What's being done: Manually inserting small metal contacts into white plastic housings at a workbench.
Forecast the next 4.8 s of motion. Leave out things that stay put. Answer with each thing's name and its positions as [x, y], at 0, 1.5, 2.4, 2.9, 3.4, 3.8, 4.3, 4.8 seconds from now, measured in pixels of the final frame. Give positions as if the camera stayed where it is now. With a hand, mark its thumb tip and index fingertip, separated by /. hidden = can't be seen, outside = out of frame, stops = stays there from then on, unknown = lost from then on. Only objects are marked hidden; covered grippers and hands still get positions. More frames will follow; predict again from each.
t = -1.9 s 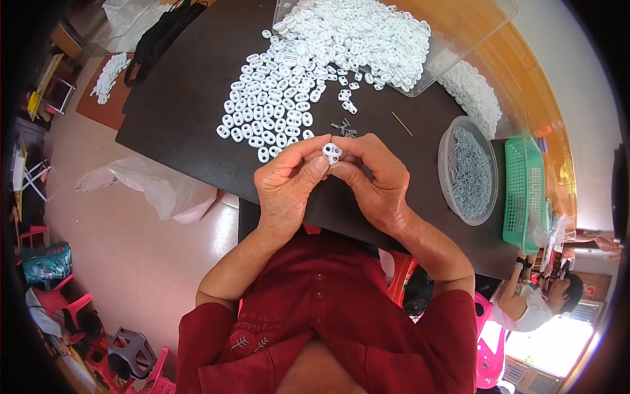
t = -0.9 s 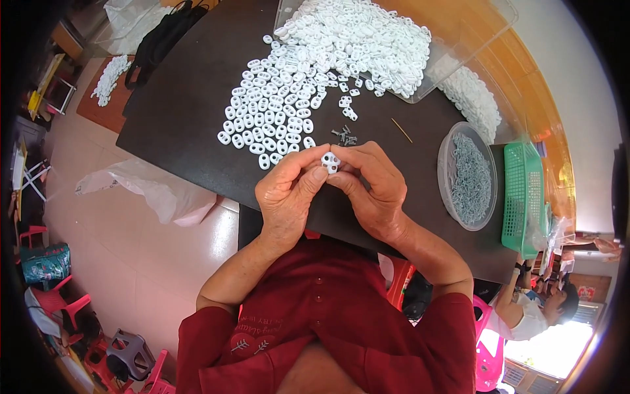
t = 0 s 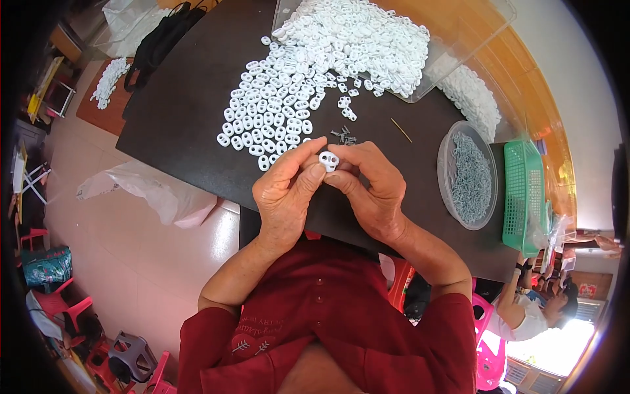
white oval plastic housing: [329, 159] [333, 163] [332, 158] [329, 168] [352, 159] hidden hidden hidden
left hand: [321, 166]/[322, 146] [322, 167]/[323, 149] [313, 152]/[323, 143] [313, 169]/[323, 160] [337, 167]/[340, 141] [311, 144]/[313, 133] [317, 140]/[321, 132] [308, 126]/[310, 120]
right hand: [332, 174]/[334, 147] [326, 173]/[337, 149] [321, 176]/[334, 145] [324, 175]/[332, 155] [357, 167]/[360, 155] [528, 91]/[530, 87] [367, 139]/[365, 133] [339, 147]/[343, 147]

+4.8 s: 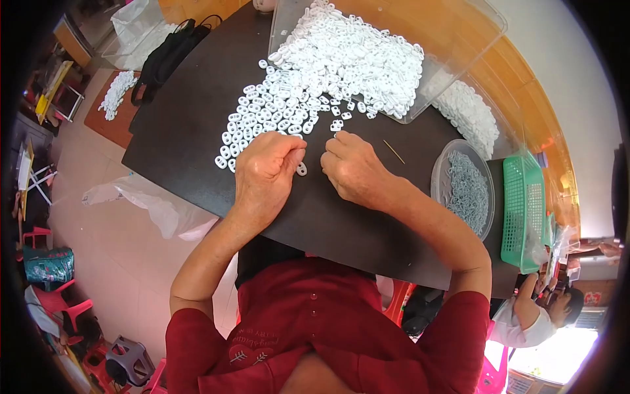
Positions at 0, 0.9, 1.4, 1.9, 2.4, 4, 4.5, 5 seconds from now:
left hand: [299, 150]/[300, 144] [328, 130]/[331, 126] [322, 126]/[324, 122] [332, 129]/[331, 123] [340, 155]/[337, 153] [316, 172]/[321, 174] [316, 173]/[321, 174] [313, 172]/[321, 167]
right hand: [331, 169]/[335, 169] [378, 156]/[382, 154] [367, 142]/[366, 137] [371, 148]/[370, 142] [345, 156]/[344, 147] [328, 176]/[329, 166] [327, 174]/[327, 163] [331, 168]/[329, 168]

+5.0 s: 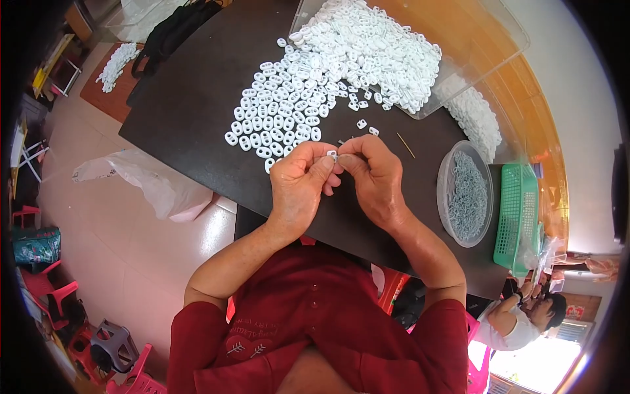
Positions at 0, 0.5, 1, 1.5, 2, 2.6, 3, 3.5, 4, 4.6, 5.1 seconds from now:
white oval plastic housing: [378, 98] [378, 98] [378, 98] [378, 98] [375, 105] [373, 108] [373, 108] [364, 142] [350, 153] [343, 155] [338, 158]
right hand: [348, 156]/[346, 155] [344, 157]/[343, 158] [346, 159]/[342, 156] [352, 154]/[349, 152] [384, 108]/[383, 108] [376, 111]/[381, 107] [378, 111]/[382, 106] [369, 144]/[365, 132] [357, 155]/[352, 143] [349, 158]/[346, 146] [349, 159]/[343, 150]

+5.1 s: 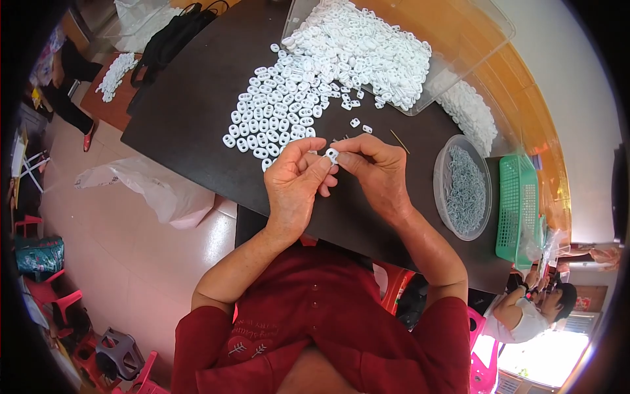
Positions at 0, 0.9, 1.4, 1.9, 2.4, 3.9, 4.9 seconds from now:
white oval plastic housing: [332, 155] [330, 151] [333, 153] [331, 156] [329, 159] [329, 166] [339, 166]
left hand: [326, 158]/[328, 149] [322, 154]/[325, 143] [324, 157]/[328, 144] [326, 164]/[328, 143] [321, 163]/[324, 150] [323, 171]/[324, 156] [327, 168]/[330, 156]
right hand: [343, 156]/[336, 147] [333, 162]/[335, 142] [336, 163]/[339, 143] [334, 166]/[338, 144] [331, 167]/[335, 150] [331, 174]/[336, 157] [338, 172]/[343, 158]

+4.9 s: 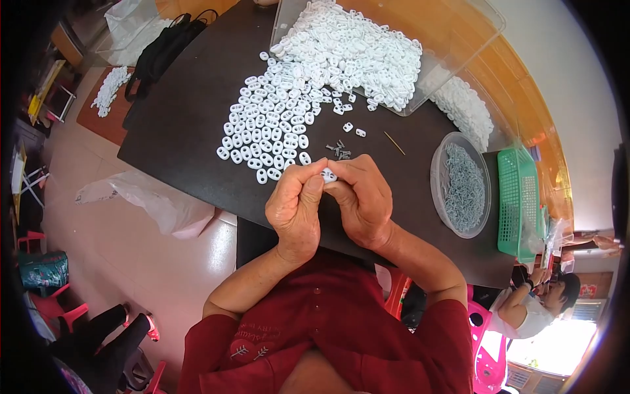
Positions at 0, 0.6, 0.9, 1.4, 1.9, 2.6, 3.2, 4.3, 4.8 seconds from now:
small white plastic insert: [360, 132] [360, 132] [360, 132] [357, 130] [340, 134] [309, 143] [311, 147] [322, 161] [323, 164]
left hand: [319, 176]/[322, 164] [320, 171]/[319, 151] [322, 152]/[324, 140] [330, 151]/[332, 143] [336, 136]/[336, 132] [309, 144]/[312, 142] [313, 150]/[314, 146] [323, 163]/[327, 159] [325, 166]/[328, 163]
right hand: [330, 179]/[334, 165] [494, 114]/[497, 108] [476, 111]/[477, 103] [360, 136]/[364, 133] [345, 137]/[342, 142] [344, 136]/[351, 136] [347, 134]/[353, 134] [336, 168]/[339, 155] [336, 171]/[337, 158]

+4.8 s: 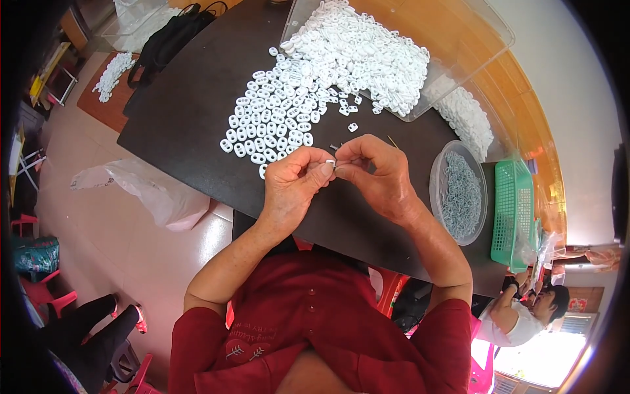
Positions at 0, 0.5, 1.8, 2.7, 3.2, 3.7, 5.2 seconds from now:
white oval plastic housing: hidden hidden hidden [368, 136] [362, 133] [342, 154] [328, 159]
left hand: [331, 165]/[334, 162] [330, 162]/[334, 158] [324, 161]/[328, 158] [323, 162]/[327, 154] stops
right hand: [341, 171]/[343, 158] [339, 162]/[341, 154] [336, 159]/[335, 158] [378, 127]/[375, 118] [364, 137]/[366, 131] [349, 156]/[343, 145] [337, 163]/[329, 155]

